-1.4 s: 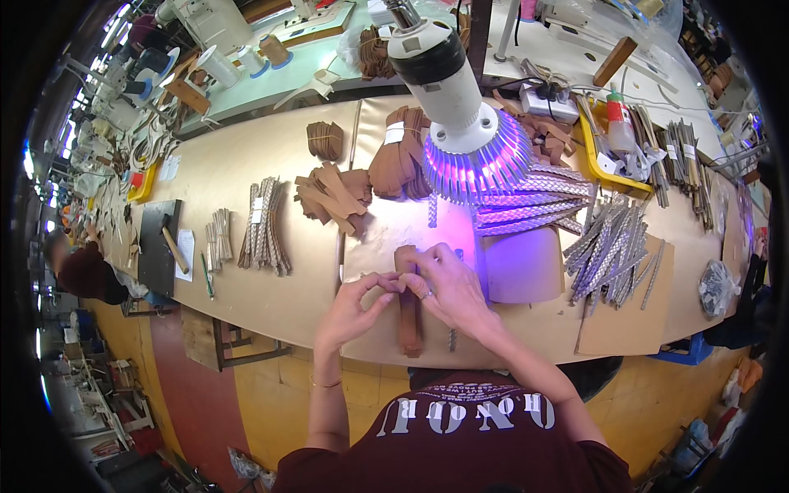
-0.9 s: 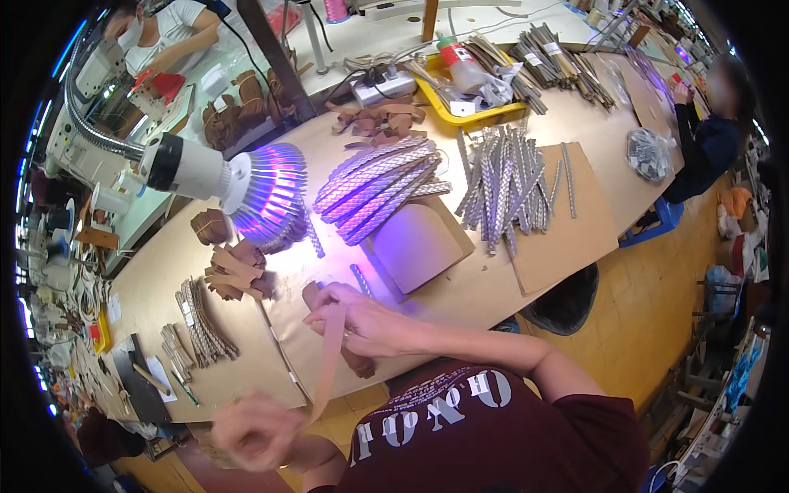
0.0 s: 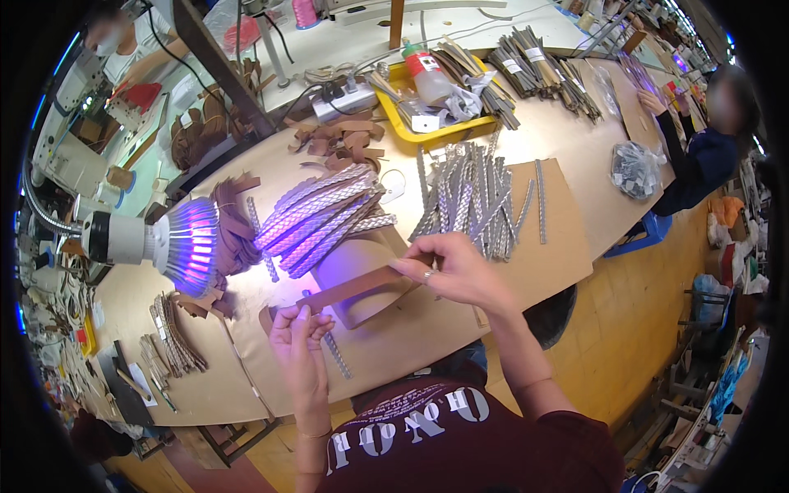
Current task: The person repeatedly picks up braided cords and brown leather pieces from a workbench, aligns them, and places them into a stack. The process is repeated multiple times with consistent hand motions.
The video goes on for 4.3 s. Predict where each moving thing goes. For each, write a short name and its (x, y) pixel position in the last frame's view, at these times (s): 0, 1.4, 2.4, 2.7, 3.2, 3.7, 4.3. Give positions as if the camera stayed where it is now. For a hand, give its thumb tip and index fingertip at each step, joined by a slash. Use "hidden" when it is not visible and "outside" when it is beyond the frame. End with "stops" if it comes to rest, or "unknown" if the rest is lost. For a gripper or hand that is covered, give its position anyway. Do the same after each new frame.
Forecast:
silver braided cord: hidden (564, 170) (370, 337) (399, 347) (384, 330) stops
left hand: (302, 310)/(301, 310) (421, 332)/(407, 304) (356, 354)/(355, 348) (384, 356)/(374, 349) (424, 364)/(419, 332) stops
right hand: (398, 268)/(409, 270) (581, 157)/(574, 169) (380, 316)/(378, 294) (438, 336)/(438, 328) (439, 326)/(443, 316) (436, 324)/(439, 321) (424, 336)/(428, 329)

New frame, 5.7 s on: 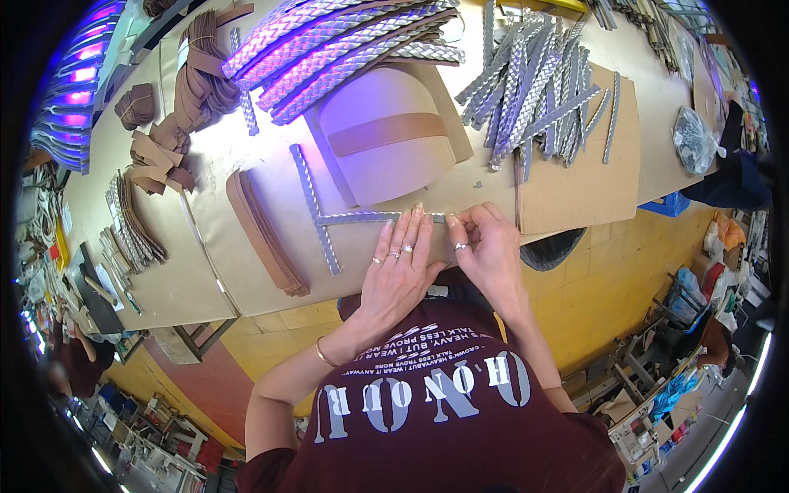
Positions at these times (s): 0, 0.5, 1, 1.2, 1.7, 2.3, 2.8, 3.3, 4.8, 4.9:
silver braided cord: (387, 217) (387, 217) (390, 216) (392, 214) (394, 213) (407, 227) (477, 134) (463, 112) (381, 152) (385, 124)
right hand: (453, 221)/(461, 225) (454, 218)/(464, 224) (462, 244)/(455, 213) (467, 247)/(450, 216) (478, 238)/(455, 212) (427, 234)/(413, 214) (500, 146)/(481, 133) (493, 131)/(486, 125) (394, 139)/(418, 130) (388, 124)/(424, 116)

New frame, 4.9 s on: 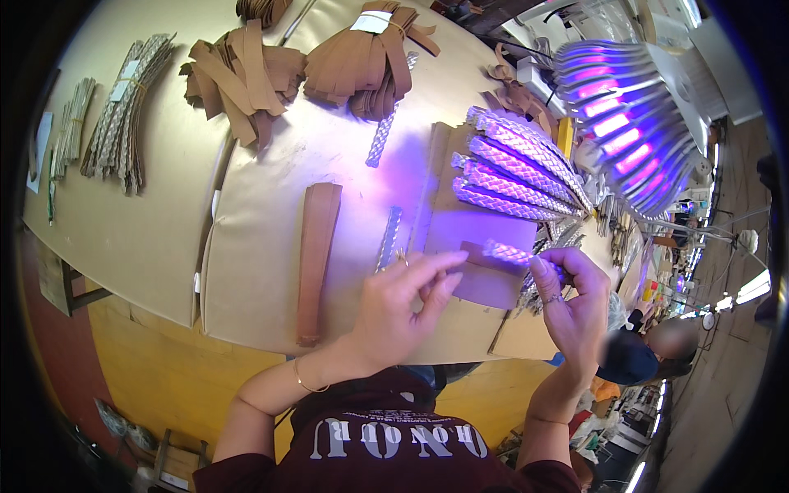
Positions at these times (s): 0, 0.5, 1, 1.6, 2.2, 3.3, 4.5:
silver braided cord: (515, 256) (496, 260) (493, 258) (492, 258) (515, 267) (487, 253) (497, 260)
left hand: (457, 282)/(462, 256) (465, 304)/(469, 268) (466, 307)/(471, 270) (471, 309)/(471, 269) (481, 322)/(474, 264) (460, 325)/(472, 272) (471, 319)/(485, 265)
right hand: (528, 262)/(540, 267) (505, 259)/(519, 271) (501, 255)/(516, 269) (498, 254)/(512, 271) (533, 266)/(554, 275) (511, 257)/(503, 272) (527, 268)/(522, 280)

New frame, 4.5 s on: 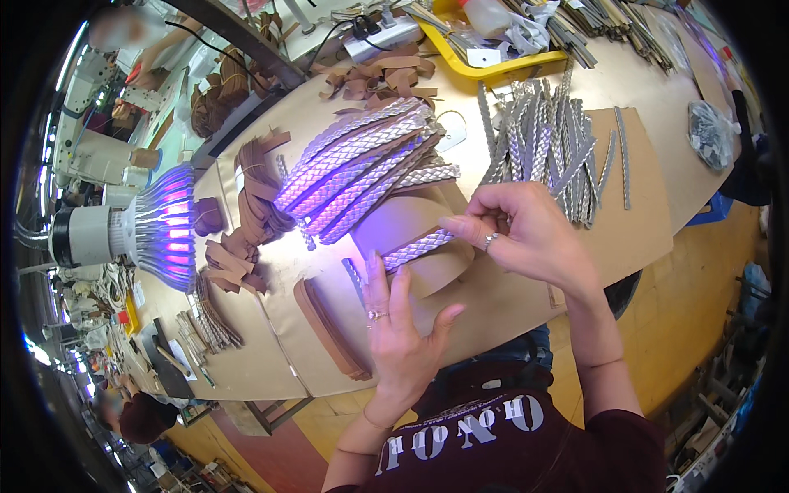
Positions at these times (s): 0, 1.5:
brown leather strip: (418, 253) (398, 246)
silver braided cord: (417, 246) (392, 239)
left hand: (458, 303)/(400, 264) (431, 298)/(345, 262)
right hand: (451, 228)/(478, 235) (441, 192)/(447, 173)

